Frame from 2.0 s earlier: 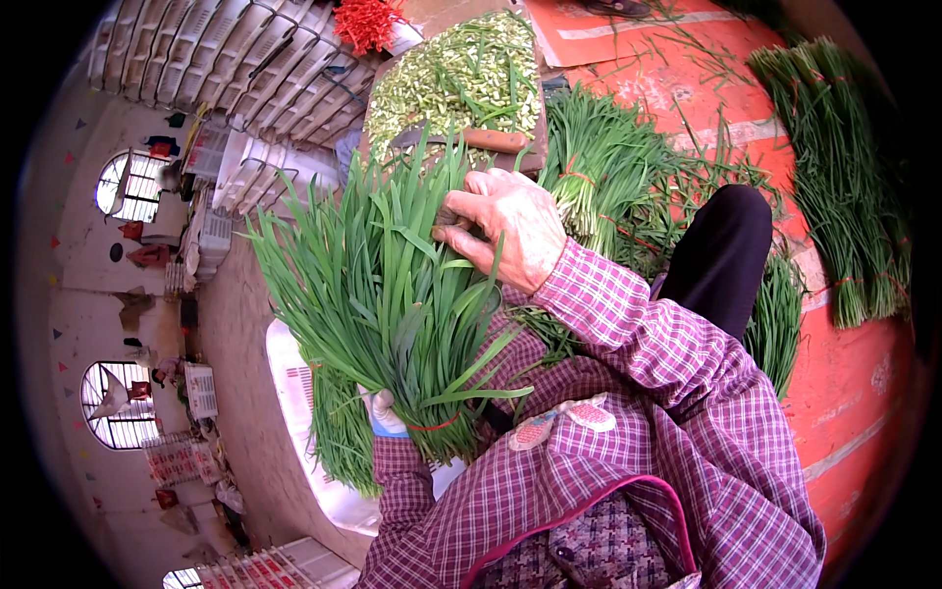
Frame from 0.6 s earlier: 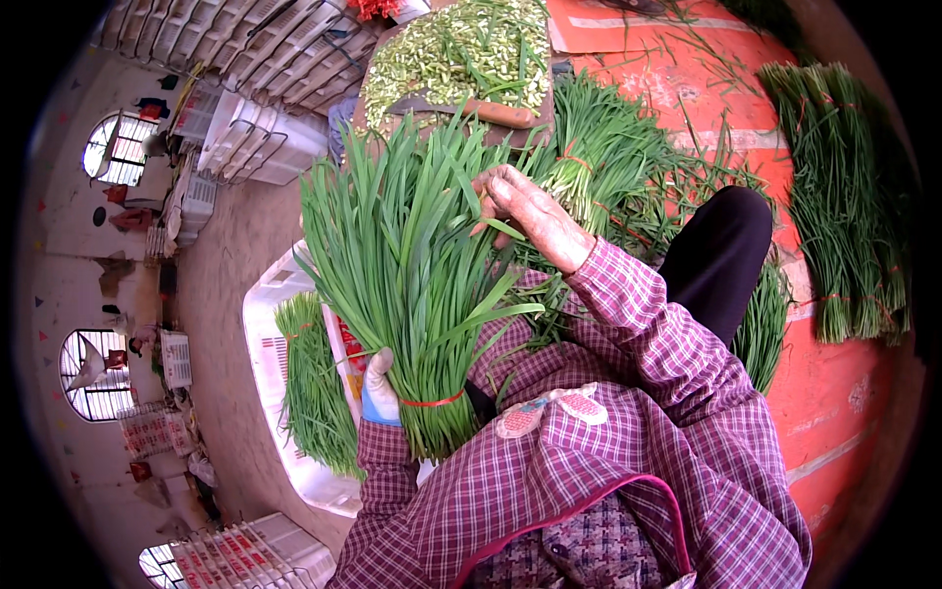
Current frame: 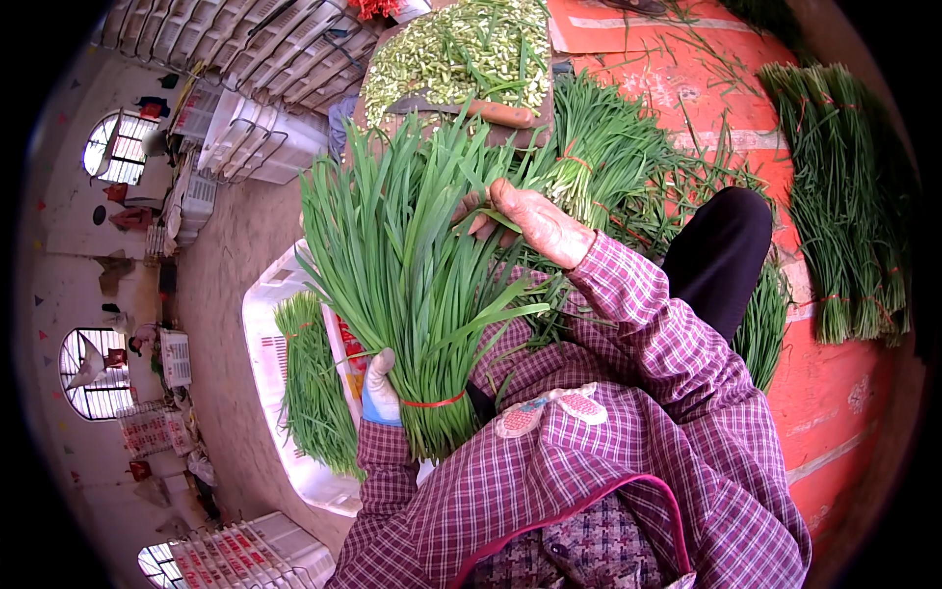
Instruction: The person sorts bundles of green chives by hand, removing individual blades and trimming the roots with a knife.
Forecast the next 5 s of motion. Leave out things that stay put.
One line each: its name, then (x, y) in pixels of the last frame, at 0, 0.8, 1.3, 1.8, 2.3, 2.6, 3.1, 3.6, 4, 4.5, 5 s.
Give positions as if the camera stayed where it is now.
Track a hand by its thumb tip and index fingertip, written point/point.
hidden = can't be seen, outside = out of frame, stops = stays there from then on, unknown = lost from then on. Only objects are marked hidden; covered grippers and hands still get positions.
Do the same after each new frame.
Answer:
bundle of green chives with red tie: (412, 287) (421, 287) (417, 287) (420, 285) (411, 282) (411, 281) (413, 284) (413, 283) (368, 272) (372, 256) (371, 230)
left hand: (388, 356)/(393, 321) (403, 362)/(398, 332) (395, 366)/(392, 380) (398, 379)/(380, 340) (378, 375)/(353, 348) (385, 378)/(363, 346) (386, 373)/(351, 345) (390, 378)/(390, 366) (343, 338)/(356, 319) (349, 319)/(353, 290) (366, 269)/(347, 245)
right hand: (481, 193)/(458, 213) (485, 188)/(487, 180) (526, 187)/(525, 165) (579, 135)/(568, 135) (515, 192)/(506, 168) (503, 209)/(505, 177) (494, 218)/(509, 189) (519, 142)/(538, 130) (545, 256)/(557, 239) (464, 264)/(462, 240) (477, 312)/(492, 216)

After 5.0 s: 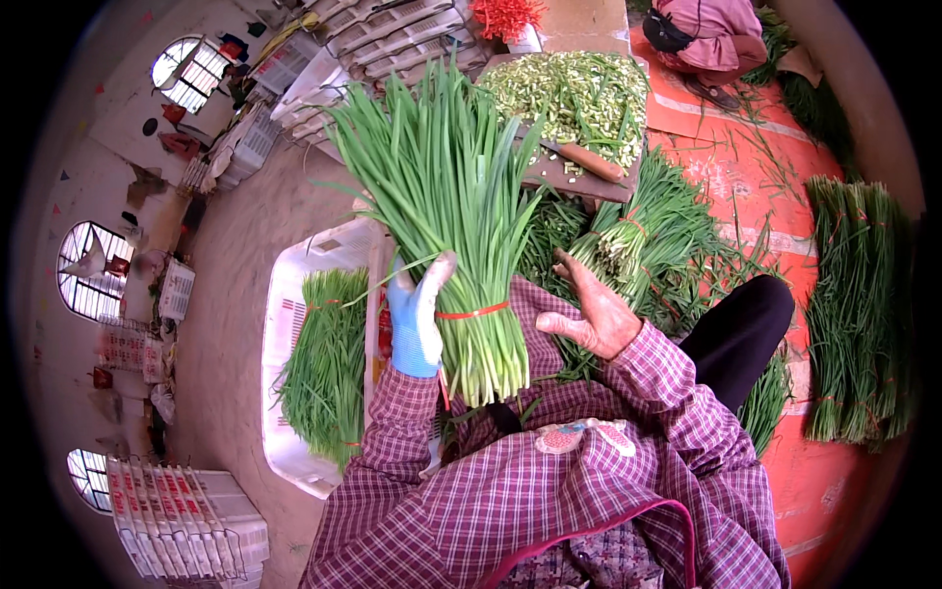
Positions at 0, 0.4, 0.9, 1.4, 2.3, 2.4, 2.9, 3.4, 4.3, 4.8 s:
bundle of green chives with red tie: (456, 228) (591, 225) (576, 185) (629, 228) (612, 257) stops
left hand: (443, 261)/(426, 235) (498, 315)/(517, 305) (557, 234)/(558, 216) (610, 248)/(613, 237) (574, 266)/(592, 257) (572, 264)/(591, 256) (560, 270)/(573, 268) (571, 261)/(595, 263) (571, 263)/(591, 257) (577, 255)/(599, 274)
right hand: (538, 328)/(563, 250) (622, 271)/(579, 269) (603, 278)/(587, 247) (720, 232)/(720, 245) (601, 264)/(621, 250) (601, 263)/(622, 251) (564, 341)/(571, 325) (625, 370)/(622, 375) (600, 268)/(617, 263) (625, 284)/(621, 289)

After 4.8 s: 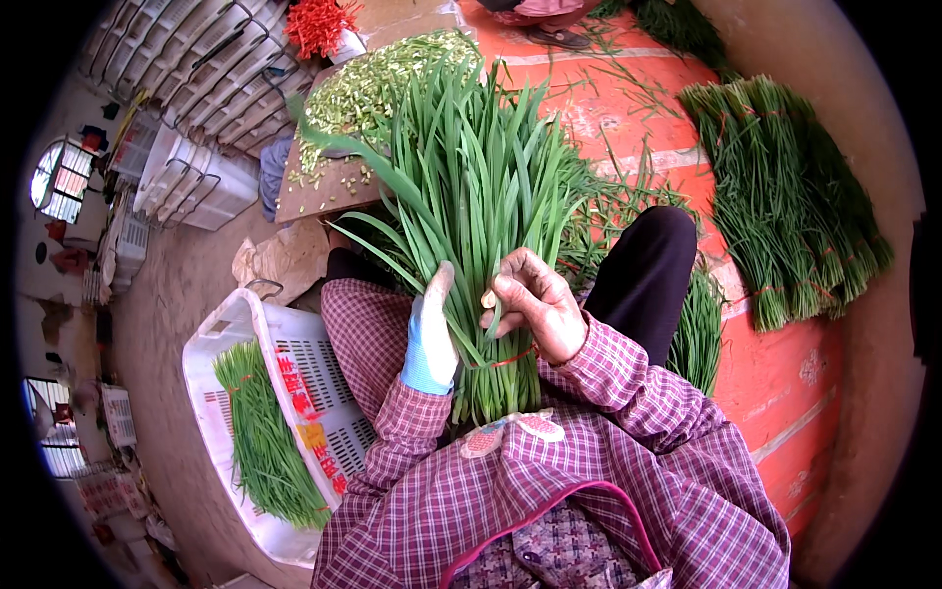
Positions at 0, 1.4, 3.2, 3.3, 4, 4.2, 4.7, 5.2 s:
bundle of green chives with red tie: (483, 247) (478, 243) (558, 185) (554, 187) (563, 189) (563, 188) (562, 187) (587, 183)
bundle of green chives with long-tailed red tie: hidden hidden (780, 153) (780, 153) (773, 145) (768, 163) (699, 199) (732, 181)
left hand: (439, 262)/(470, 271) (481, 291)/(472, 259) (563, 213)/(527, 175) (564, 218)/(528, 178) (560, 236)/(540, 187) (560, 235)/(541, 186) (559, 231)/(538, 185) (606, 164)/(579, 109)
right hand: (497, 278)/(495, 284) (468, 243)/(476, 234) (763, 229)/(784, 221) (763, 220)/(784, 213) (765, 176)/(774, 184) (760, 203)/(769, 210) (686, 192)/(716, 178) (695, 184)/(697, 146)

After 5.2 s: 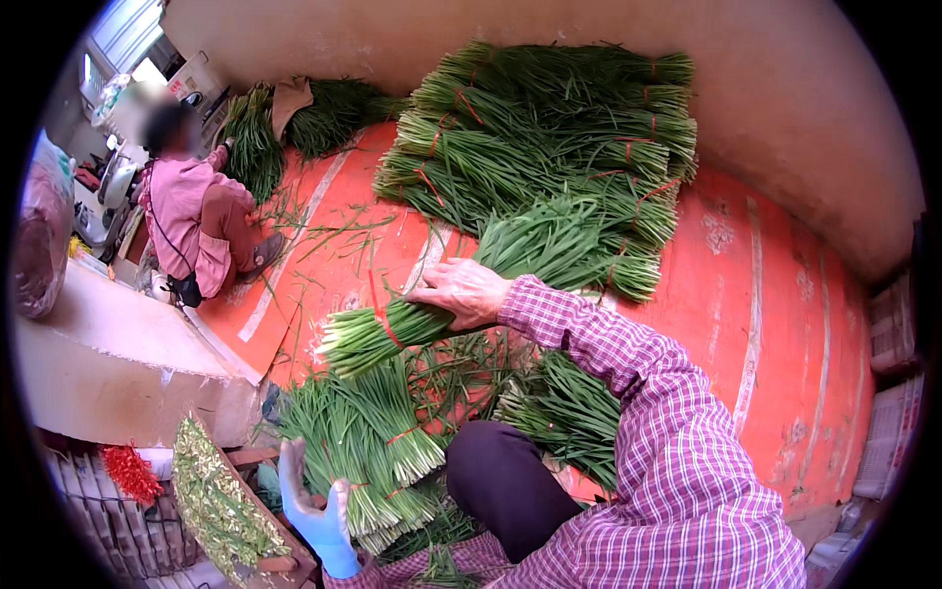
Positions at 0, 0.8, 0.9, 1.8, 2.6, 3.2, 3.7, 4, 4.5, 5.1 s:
bundle of green chives with long-tailed red tie: (471, 287) (299, 581) (298, 584) (330, 548) outside outside outside outside outside outside
left hand: (348, 476)/(290, 441) outside/(332, 586) outside outside outside outside outside outside outside outside
right hand: (447, 323)/(412, 292) outside/(310, 537) (323, 586)/(309, 543) (382, 575)/(360, 545) outside/(325, 569) outside (357, 569)/(355, 546) outside outside outside

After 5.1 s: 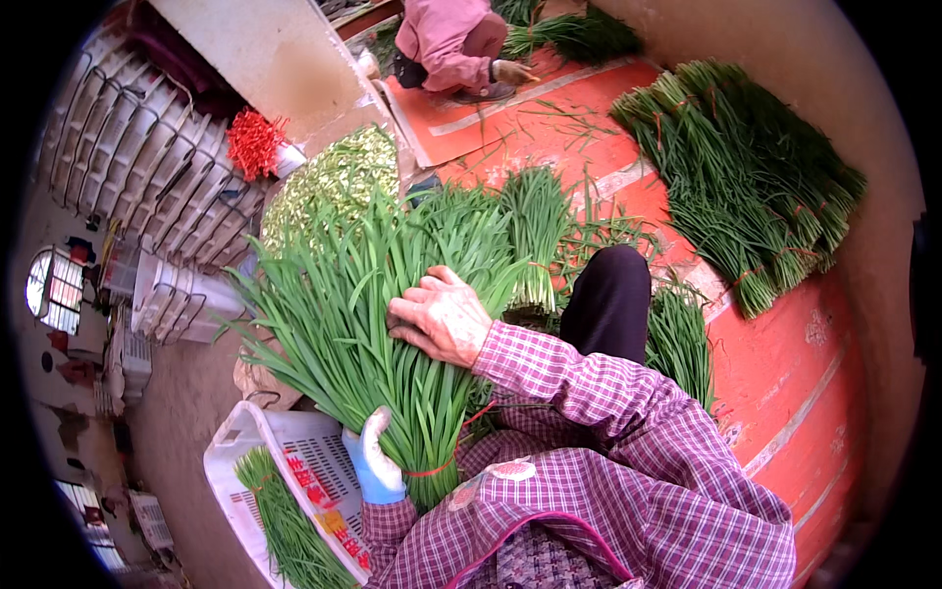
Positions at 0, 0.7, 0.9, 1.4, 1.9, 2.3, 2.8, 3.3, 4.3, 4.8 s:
bundle of green chives with long-tailed red tie: (383, 353) (376, 337) (369, 306) (516, 289) (401, 299) (340, 321) (382, 336) (370, 344) (374, 378) (376, 393)
left hand: (375, 419)/(367, 400) (346, 403)/(337, 380) (396, 352)/(369, 324) (293, 357)/(285, 332) (362, 352)/(404, 329) (347, 372)/(345, 351) (393, 394)/(385, 365) (386, 417)/(369, 385) (369, 431)/(367, 407) (351, 422)/(362, 404)
right hand: (396, 336)/(401, 319) (498, 270)/(511, 240) (442, 399)/(449, 329) (550, 324)/(502, 328) (463, 377)/(421, 366) (435, 373)/(444, 371) (363, 341)/(365, 321) (412, 221)/(414, 222) (387, 359)/(366, 307) (431, 340)/(423, 316)

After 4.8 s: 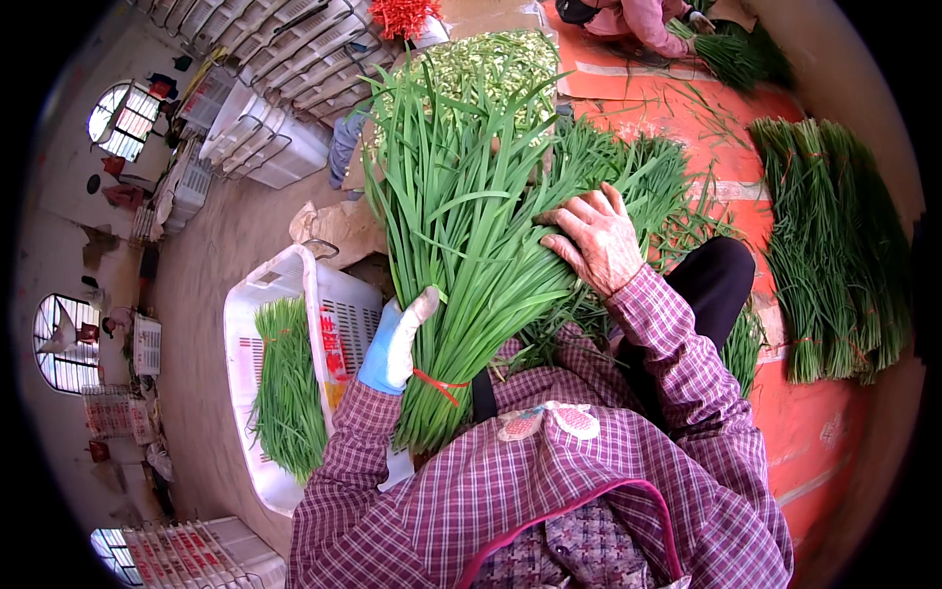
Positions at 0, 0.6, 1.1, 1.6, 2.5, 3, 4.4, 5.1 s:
bundle of green chives with long-tailed red tie: (464, 272) (500, 231) (515, 232) (508, 209) (552, 168) (567, 170) (572, 187) (572, 187)
bundle of green chives with red tie and pale ends: hidden hidden hidden hidden hidden (860, 304) (829, 326) (806, 297)
left hand: (424, 293)/(437, 281) (447, 250)/(470, 241) (487, 297)/(480, 261) (466, 229)/(447, 188) (537, 196)/(539, 184) (586, 176)/(580, 158) (536, 203)/(524, 181) (594, 200)/(580, 193)
right hand: (546, 241)/(547, 216) (477, 272)/(481, 242) (513, 216)/(520, 207) (517, 284)/(525, 228) (592, 230)/(573, 205) (636, 189)/(623, 180) (817, 364)/(844, 355) (796, 347)/(781, 347)

